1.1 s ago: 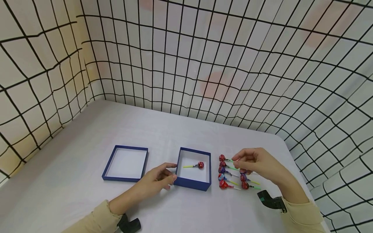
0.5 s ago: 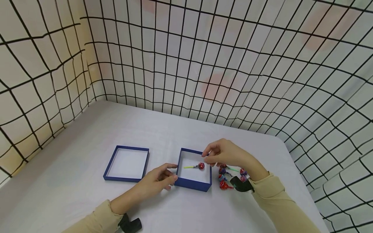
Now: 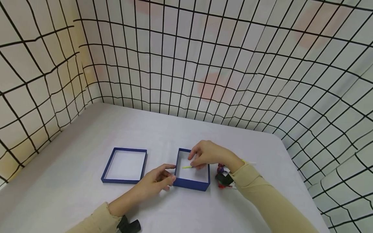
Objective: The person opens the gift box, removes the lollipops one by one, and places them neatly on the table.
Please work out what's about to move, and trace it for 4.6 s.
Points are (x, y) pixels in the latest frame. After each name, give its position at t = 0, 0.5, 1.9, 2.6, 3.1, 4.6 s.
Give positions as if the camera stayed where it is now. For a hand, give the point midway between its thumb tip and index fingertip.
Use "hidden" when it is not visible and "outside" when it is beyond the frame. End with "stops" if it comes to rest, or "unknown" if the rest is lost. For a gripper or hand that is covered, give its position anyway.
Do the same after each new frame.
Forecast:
red lollipop with yellow-green stick: (191, 167) hidden hidden (182, 164) (181, 163) (183, 158)
right hand: (193, 163) (187, 170) (189, 176) (194, 171) (191, 169) (197, 163)

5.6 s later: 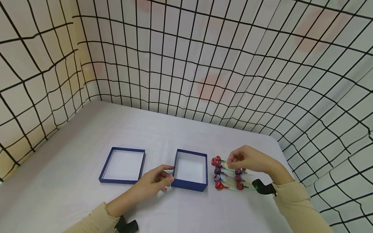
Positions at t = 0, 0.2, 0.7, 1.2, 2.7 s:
red lollipop with yellow-green stick: (219, 162) (227, 168) (243, 185) (246, 193) (244, 192)
right hand: (231, 167) (241, 172) (256, 185) (258, 194) (254, 193)

